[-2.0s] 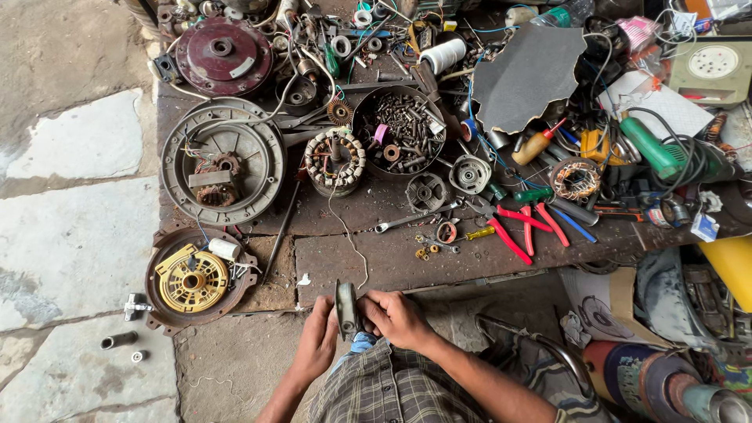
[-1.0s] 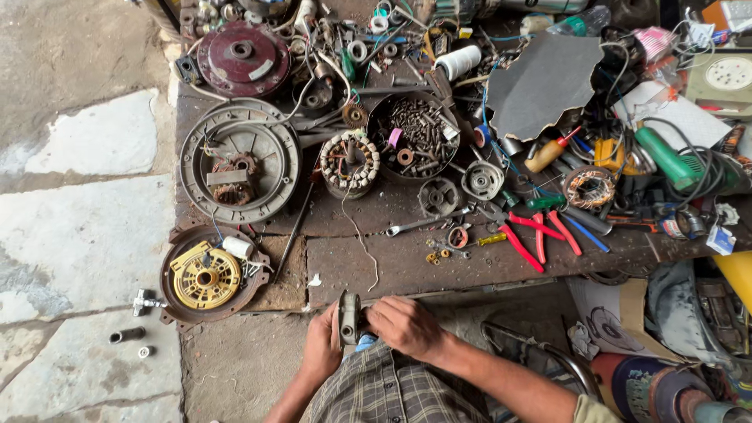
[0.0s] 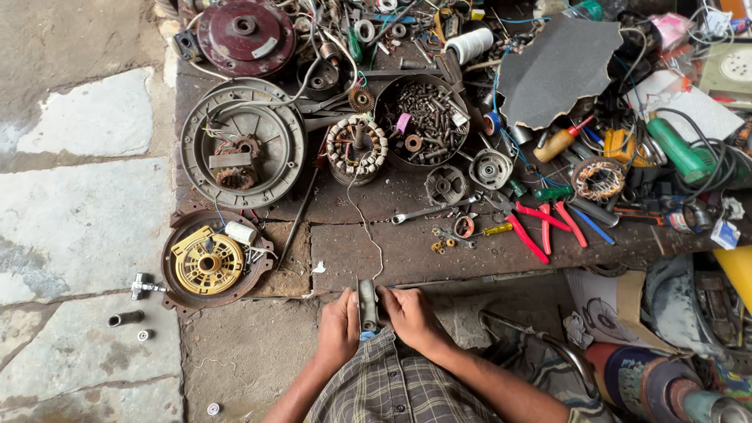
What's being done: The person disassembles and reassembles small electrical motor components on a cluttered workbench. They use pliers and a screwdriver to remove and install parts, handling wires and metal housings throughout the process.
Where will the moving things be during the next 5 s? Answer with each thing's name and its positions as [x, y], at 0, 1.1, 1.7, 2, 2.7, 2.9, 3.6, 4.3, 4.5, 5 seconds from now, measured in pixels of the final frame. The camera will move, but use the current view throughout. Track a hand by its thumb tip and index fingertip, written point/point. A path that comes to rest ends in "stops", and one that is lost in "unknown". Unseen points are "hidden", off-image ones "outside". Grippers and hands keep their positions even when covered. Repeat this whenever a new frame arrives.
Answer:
round grey metal motor housing: [368, 307] [357, 295] [354, 295] [368, 301] [361, 292] [364, 293] [361, 294] [361, 296] [357, 294] [357, 289]
left hand: [352, 294]/[360, 303] [351, 291]/[363, 289] [349, 289]/[363, 290] [356, 289]/[362, 297] [354, 286]/[368, 290] [357, 289]/[368, 290] [357, 289]/[369, 290] [356, 294]/[367, 293] stops
right hand: [381, 295]/[383, 302] [374, 302]/[377, 289] [376, 300]/[377, 286] [383, 288]/[378, 291] [382, 301]/[384, 285] [377, 299]/[382, 286] [377, 303]/[380, 288] [371, 295]/[381, 288] [368, 297]/[378, 289] [371, 290]/[378, 282]

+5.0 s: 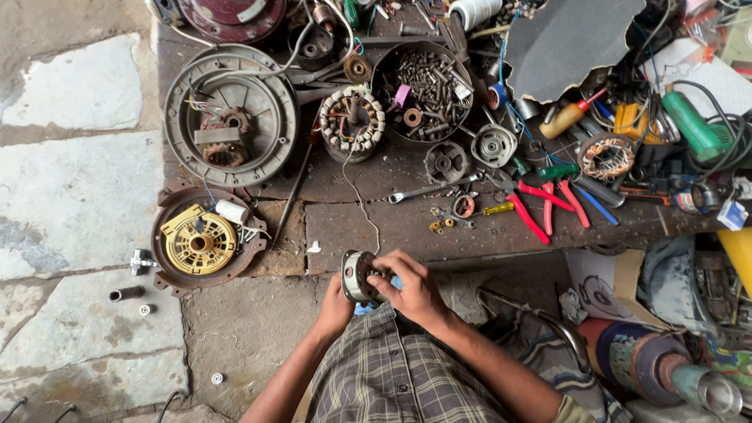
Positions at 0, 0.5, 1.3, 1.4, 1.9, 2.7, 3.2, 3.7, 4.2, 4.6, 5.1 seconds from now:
round grey metal motor housing: [360, 276] [363, 274] [361, 271] [363, 273] [369, 275] [408, 255] [393, 245] [370, 227] [378, 234] [363, 225] [371, 236]
thin white string: [362, 206] [362, 206] [362, 206] [362, 206] [362, 206] [357, 222] [298, 144] [300, 151] stops
left hand: [359, 279]/[367, 281] [361, 278]/[370, 283] [361, 274]/[369, 278] [365, 276]/[373, 278] [367, 279]/[376, 284] [327, 228]/[353, 216] [215, 147]/[207, 121] [364, 254]/[361, 239] [371, 243]/[367, 228] [358, 238]/[352, 223] [396, 242]/[388, 225]
right hand: [373, 278]/[381, 271] [375, 272]/[381, 264] [378, 272]/[381, 265] [374, 267]/[384, 267] [378, 271]/[390, 268] [412, 255]/[421, 252] [396, 246]/[403, 243] [394, 242]/[398, 232] [526, 205]/[526, 203] [496, 189]/[497, 187] [492, 211]/[493, 200]

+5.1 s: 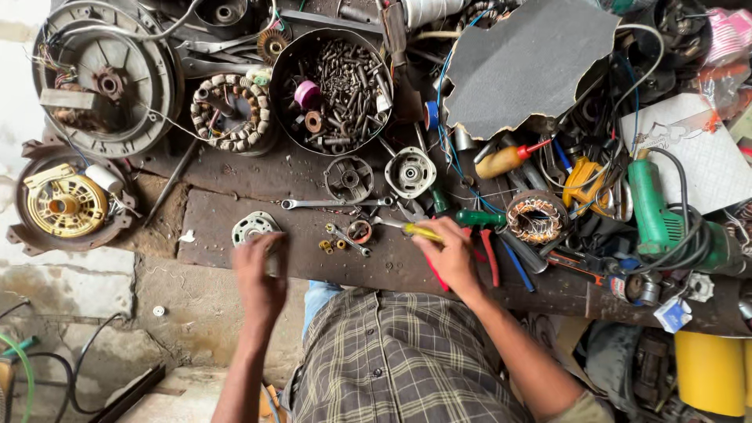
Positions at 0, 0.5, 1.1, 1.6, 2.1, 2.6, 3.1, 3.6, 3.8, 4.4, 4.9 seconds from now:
small yellow screwdriver: [415, 230] [346, 268] [224, 232] [214, 235] [214, 227] [239, 221] [251, 226] hidden hidden hidden [193, 243]
red-handled combination pliers: [437, 258] [437, 258] [437, 258] [419, 243] [440, 259] [234, 248] [165, 260] [197, 247] [187, 249] [190, 254] [276, 234]
left hand: [288, 252]/[279, 233] [341, 275]/[338, 255] [236, 232]/[226, 234] [230, 232]/[221, 234] [233, 227]/[227, 228] [253, 220]/[242, 222] [259, 221]/[244, 222] [256, 225]/[245, 220] [256, 227]/[244, 221] [255, 228]/[246, 227] [218, 238]/[218, 236]
right hand: [413, 239]/[418, 227] [353, 281]/[353, 258] [422, 267]/[426, 239] [425, 271]/[437, 242] [453, 265]/[451, 253] [295, 248]/[269, 212] [247, 250]/[209, 219] [261, 247]/[229, 215] [261, 248]/[227, 218] [259, 250]/[226, 217] [308, 246]/[305, 205]

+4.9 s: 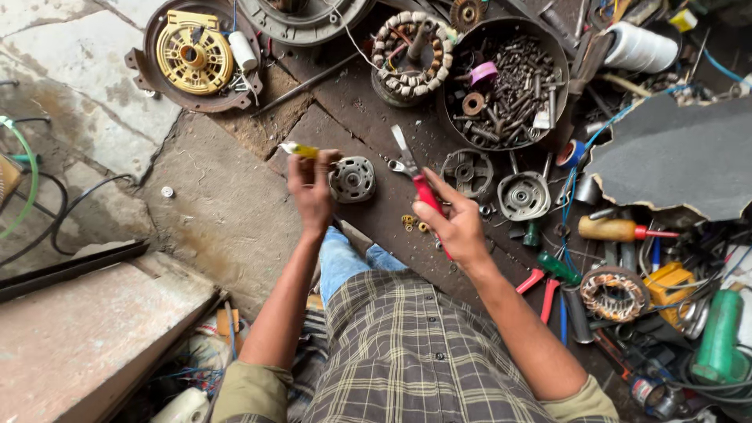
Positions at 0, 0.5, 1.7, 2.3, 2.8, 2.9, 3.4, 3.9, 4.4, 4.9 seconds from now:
small yellow screwdriver: [303, 152] [300, 163] [323, 164] [334, 179] [337, 176] [342, 181] [346, 179] [320, 173] [381, 109] [382, 131]
red-handled combination pliers: [421, 183] [422, 219] [344, 165] [416, 208] [397, 202] [390, 197] [376, 190] [424, 228] [486, 272] [498, 273]
left hand: [326, 159]/[325, 158] [319, 170]/[317, 164] [333, 176]/[329, 171] [344, 187]/[347, 175] [344, 187]/[349, 176] [346, 191]/[351, 179] [345, 192]/[347, 185] [329, 177]/[328, 171] [371, 123]/[361, 111] [310, 185]/[317, 192]
right hand: [413, 210]/[423, 172] [420, 242]/[429, 211] [358, 199]/[352, 154] [412, 231]/[422, 194] [396, 226]/[402, 187] [392, 222]/[398, 182] [382, 220]/[379, 178] [419, 238]/[428, 201] [476, 292]/[499, 273] [390, 205]/[403, 191]

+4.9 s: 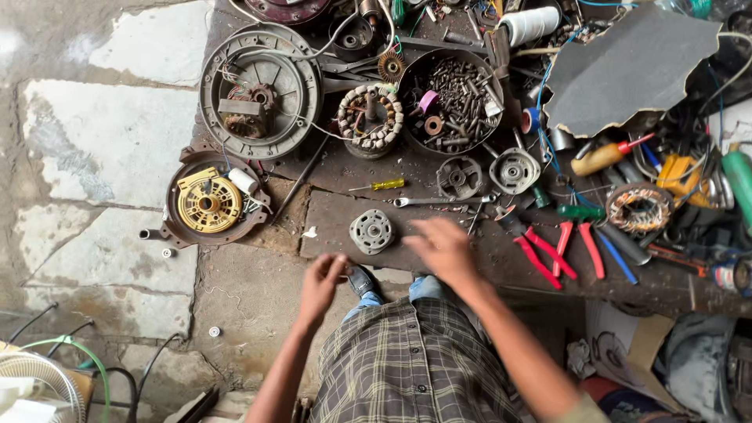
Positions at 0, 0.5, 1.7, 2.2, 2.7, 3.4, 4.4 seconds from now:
round grey metal motor housing: [371, 231] [373, 251] [354, 276] [374, 298] [362, 282] [357, 285] [361, 274]
left hand: [341, 257]/[348, 260] [329, 259]/[335, 244] [357, 280]/[358, 263] [372, 299]/[372, 274] [362, 287]/[361, 265] [357, 286]/[359, 267] [360, 275]/[362, 257]
right hand: [416, 240]/[420, 224] [383, 251]/[379, 241] [372, 294]/[367, 265] [362, 301]/[362, 275] [380, 286]/[380, 264] [363, 302]/[362, 279] [375, 281]/[375, 260]

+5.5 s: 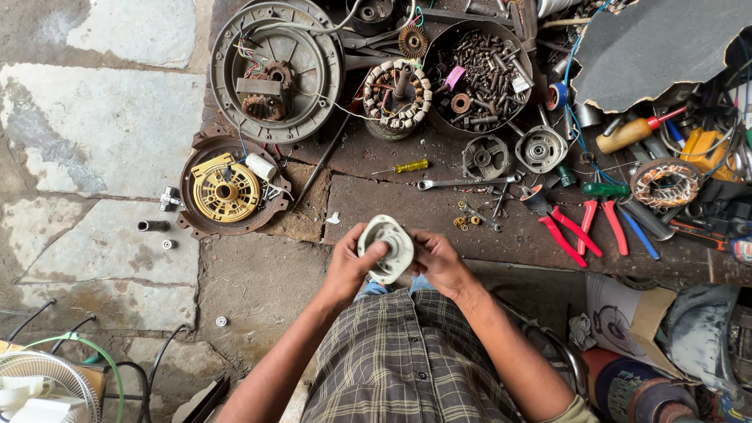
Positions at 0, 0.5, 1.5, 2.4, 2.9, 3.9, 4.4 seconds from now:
round grey metal motor housing: [384, 249] [377, 234] [374, 231] [369, 226] [361, 229] stops
small round silver metal cap: hidden hidden hidden hidden [386, 210] [409, 205] [409, 205]
left hand: [385, 247]/[387, 234] [363, 225]/[369, 223] [364, 229]/[366, 225] [355, 224]/[360, 222] [343, 223]/[354, 224] stops
right hand: [412, 250]/[400, 244] [408, 227]/[412, 212] [382, 246]/[381, 225] [376, 241]/[377, 229] [392, 223]/[395, 219] [366, 233]/[365, 225] [369, 237]/[367, 223]

